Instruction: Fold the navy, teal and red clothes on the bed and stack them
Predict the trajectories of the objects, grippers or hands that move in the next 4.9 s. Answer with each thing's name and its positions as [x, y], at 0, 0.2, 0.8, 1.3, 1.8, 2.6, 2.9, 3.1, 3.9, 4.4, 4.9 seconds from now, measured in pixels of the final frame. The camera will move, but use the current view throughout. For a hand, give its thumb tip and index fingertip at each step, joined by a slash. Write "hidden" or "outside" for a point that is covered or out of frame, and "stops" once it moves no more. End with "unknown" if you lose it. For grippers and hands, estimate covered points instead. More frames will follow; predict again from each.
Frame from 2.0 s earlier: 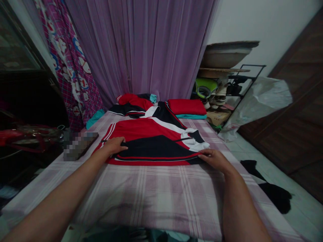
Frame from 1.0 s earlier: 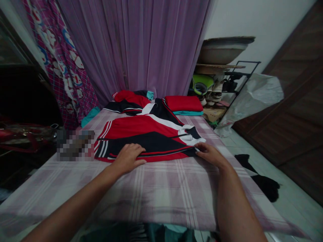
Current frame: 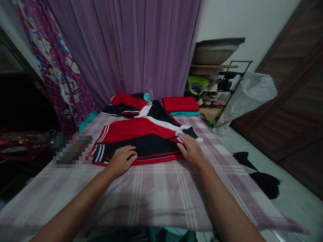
red and navy long-sleeved shirt with white collar: [148, 139] [147, 139] [145, 141] [143, 141] stops
left hand: [136, 156]/[138, 154] [135, 157]/[136, 147] [134, 159]/[135, 148] [110, 147]/[113, 142] [106, 141]/[105, 137] [121, 151]/[120, 143] [121, 150]/[120, 142] [120, 151]/[121, 143] stops
right hand: [178, 145]/[175, 136] [172, 152]/[170, 143] [179, 150]/[176, 141] [178, 152]/[176, 145] [178, 152]/[176, 145] [155, 148]/[156, 139] [160, 149]/[161, 139] [170, 152]/[170, 144] [171, 152]/[171, 145] [171, 152]/[170, 145] [163, 152]/[162, 142]

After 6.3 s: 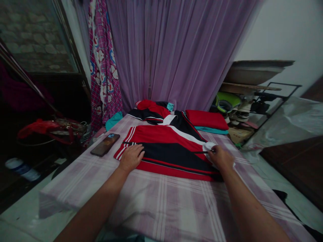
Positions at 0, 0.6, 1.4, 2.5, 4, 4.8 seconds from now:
left hand: [143, 152]/[145, 148] [126, 141]/[125, 141] [128, 140]/[125, 137] [142, 137]/[140, 132] [138, 130]/[139, 126] [130, 140]/[136, 141]
right hand: [209, 151]/[212, 150] [212, 154]/[212, 151] [210, 151]/[213, 148] [190, 125]/[192, 126] [203, 114]/[208, 118] [219, 167]/[223, 175]

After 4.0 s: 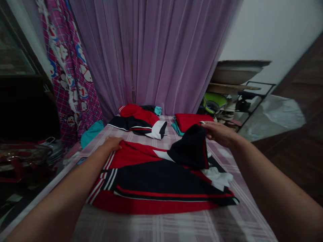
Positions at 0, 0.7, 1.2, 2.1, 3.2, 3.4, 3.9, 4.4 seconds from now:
red and navy long-sleeved shirt with white collar: [163, 173] [163, 183] [160, 179] [159, 178] [159, 176] [159, 176] [166, 177] [166, 177]
left hand: [121, 146]/[124, 141] [110, 165]/[119, 164] unknown
right hand: [199, 125]/[204, 129] [230, 201]/[232, 204] [202, 151]/[203, 146] [191, 142]/[189, 140] [182, 155]/[184, 147] [193, 160]/[189, 151] [175, 148]/[169, 141] [179, 181]/[174, 161]

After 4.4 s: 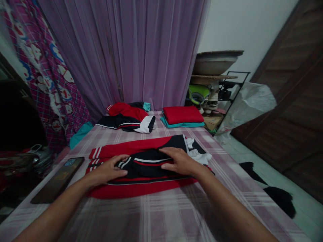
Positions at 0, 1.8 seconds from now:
left hand: [127, 171]/[130, 157] [109, 151]/[111, 149]
right hand: [162, 168]/[158, 151] [170, 136]/[170, 135]

